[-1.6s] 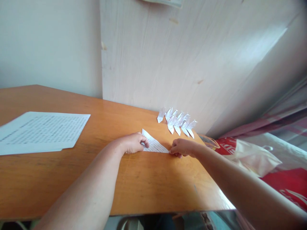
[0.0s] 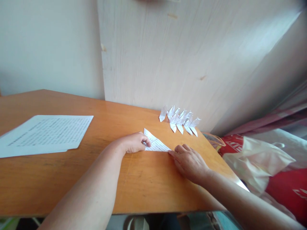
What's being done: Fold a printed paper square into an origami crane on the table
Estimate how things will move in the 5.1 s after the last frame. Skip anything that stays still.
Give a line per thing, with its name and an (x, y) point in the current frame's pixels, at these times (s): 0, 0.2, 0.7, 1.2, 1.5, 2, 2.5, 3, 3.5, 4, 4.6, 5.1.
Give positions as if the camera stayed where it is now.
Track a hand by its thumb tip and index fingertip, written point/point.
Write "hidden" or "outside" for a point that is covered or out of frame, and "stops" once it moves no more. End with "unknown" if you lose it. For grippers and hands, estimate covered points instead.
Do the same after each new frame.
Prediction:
folded printed paper square: (154, 143) (154, 143) (153, 143) (152, 142) (153, 144) (154, 144) (155, 135) (158, 130) (163, 125) (157, 122) (163, 130) (165, 133)
left hand: (142, 149)/(150, 148) (142, 150)/(149, 148) (141, 150)/(150, 148) (144, 149)/(148, 146) (143, 150)/(148, 145) (145, 151)/(147, 138) (150, 144)/(151, 126) (154, 141)/(157, 123) (153, 136)/(156, 121) (159, 132)/(157, 124) (165, 136)/(167, 129) (166, 138)/(167, 132)
right hand: (173, 158)/(171, 157) (176, 158)/(173, 158) (162, 139)/(159, 139) (159, 143)/(161, 143) (160, 143)/(161, 142) (161, 140)/(161, 138) (163, 135)/(164, 130) (167, 137)/(167, 128) (170, 142)/(172, 132) (186, 125)/(184, 121) (171, 130)/(168, 126) (173, 129)/(169, 130)

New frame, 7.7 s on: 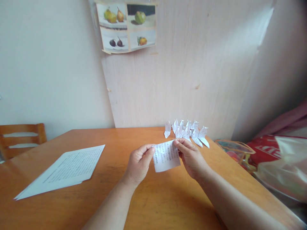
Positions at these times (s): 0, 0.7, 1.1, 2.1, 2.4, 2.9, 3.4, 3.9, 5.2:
folded printed paper square: (166, 157) (166, 158) (169, 162) (163, 175) (162, 176) (162, 176) (162, 176) (162, 176) (167, 173)
left hand: (155, 149)/(159, 147) (151, 147)/(155, 149) (155, 149)/(156, 152) (153, 163)/(153, 163) (154, 167)/(157, 165) (154, 171)/(158, 168) (153, 167)/(156, 163) (157, 175)/(160, 167) (158, 176)/(160, 168)
right hand: (176, 142)/(174, 145) (175, 143)/(173, 147) (174, 144)/(174, 148) (161, 174)/(156, 164) (161, 178)/(156, 164) (162, 183)/(157, 164) (162, 184)/(158, 164) (164, 186)/(159, 163) (179, 165)/(179, 170)

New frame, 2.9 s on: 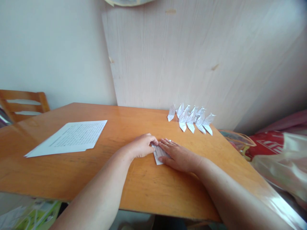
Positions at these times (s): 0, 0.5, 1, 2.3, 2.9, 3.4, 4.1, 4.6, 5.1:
folded printed paper square: (161, 154) (161, 154) (162, 154) (166, 151) (167, 151) (166, 152) (163, 152) stops
left hand: (154, 149)/(158, 146) (153, 145)/(156, 142) (156, 153)/(160, 146) (157, 154)/(160, 147) (157, 153)/(160, 147) (157, 151)/(160, 147) (152, 147)/(159, 145) (150, 138)/(152, 138) (153, 143)/(153, 142)
right hand: (160, 160)/(157, 143) (161, 161)/(158, 143) (163, 162)/(160, 143) (179, 146)/(179, 151) (180, 143)/(175, 144) (173, 141)/(169, 137) (166, 147)/(161, 145) (160, 157)/(156, 159) (160, 156)/(156, 158)

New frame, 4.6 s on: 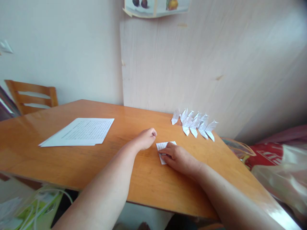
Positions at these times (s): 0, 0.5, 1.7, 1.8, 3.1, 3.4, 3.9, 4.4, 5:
folded printed paper square: (166, 152) (166, 152) (169, 153) (170, 152) (169, 152) (169, 151) (168, 151) (169, 150) (174, 153)
left hand: (155, 139)/(157, 138) (158, 143)/(157, 142) (158, 146)/(160, 145) (158, 146)/(160, 145) (158, 143)/(162, 144) (158, 146)/(163, 146) (161, 154)/(164, 153) (158, 148)/(161, 149) (166, 152)/(172, 149)
right hand: (164, 157)/(160, 158) (165, 156)/(160, 158) (173, 147)/(171, 145) (176, 146)/(174, 146) (167, 165)/(163, 152) (167, 158)/(165, 155) (169, 150)/(168, 153) (178, 141)/(173, 138) (176, 146)/(174, 143)

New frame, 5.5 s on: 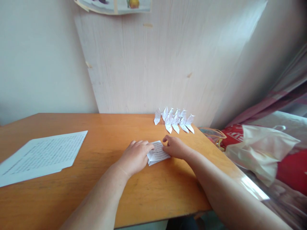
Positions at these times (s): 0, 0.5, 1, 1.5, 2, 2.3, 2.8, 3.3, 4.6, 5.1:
left hand: (146, 155)/(154, 152) (146, 160)/(150, 157) (149, 160)/(150, 158) (143, 160)/(148, 158) (144, 158)/(148, 158) (143, 161)/(147, 158) (144, 161)/(147, 158) (146, 160)/(149, 153) (145, 163)/(151, 150) (145, 164)/(151, 150)
right hand: (166, 148)/(163, 142) (166, 149)/(163, 142) (168, 148)/(162, 146) (164, 153)/(160, 152) (165, 157)/(160, 158) (166, 158)/(160, 158) (166, 161)/(161, 159) (165, 161)/(156, 156) (164, 159)/(161, 160) (160, 154)/(162, 158)

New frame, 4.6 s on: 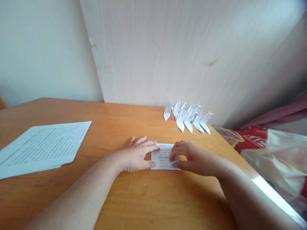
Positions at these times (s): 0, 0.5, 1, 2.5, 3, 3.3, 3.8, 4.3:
left hand: (154, 166)/(160, 150) (155, 167)/(161, 150) (155, 166)/(161, 149) (166, 159)/(161, 151) (162, 161)/(161, 151) (161, 161)/(160, 151) stops
right hand: (177, 164)/(173, 164) (173, 157)/(174, 161) (171, 156)/(176, 158) (171, 156)/(177, 157) (171, 155)/(177, 157) (171, 154)/(177, 157) (171, 155)/(177, 157) (171, 155)/(176, 155)

